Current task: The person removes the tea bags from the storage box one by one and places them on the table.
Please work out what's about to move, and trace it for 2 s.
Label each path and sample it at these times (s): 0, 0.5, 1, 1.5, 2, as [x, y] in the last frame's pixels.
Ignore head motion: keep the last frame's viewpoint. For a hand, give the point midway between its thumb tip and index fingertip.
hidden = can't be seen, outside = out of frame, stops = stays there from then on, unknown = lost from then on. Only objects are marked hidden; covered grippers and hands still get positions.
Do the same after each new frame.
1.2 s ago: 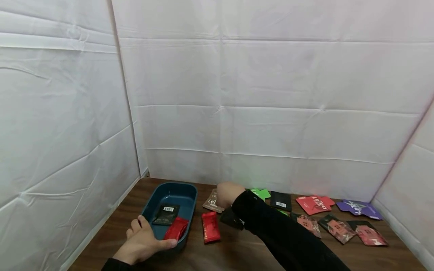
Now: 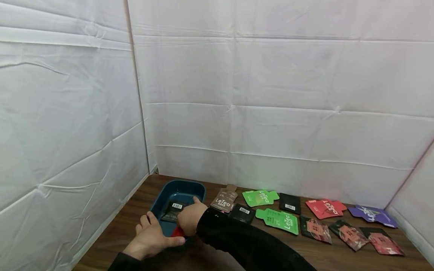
red tea packet: [178, 231] [178, 232] [176, 232] [175, 214] [227, 196]
right hand: [188, 230] [188, 230] [189, 229] [183, 212] [229, 197]

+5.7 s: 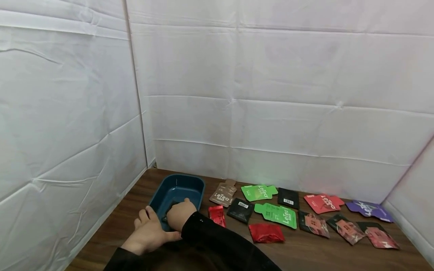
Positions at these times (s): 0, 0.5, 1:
black tea packet with white label: [170, 214] [178, 212] [239, 191]
right hand: [179, 222] [190, 206] [247, 191]

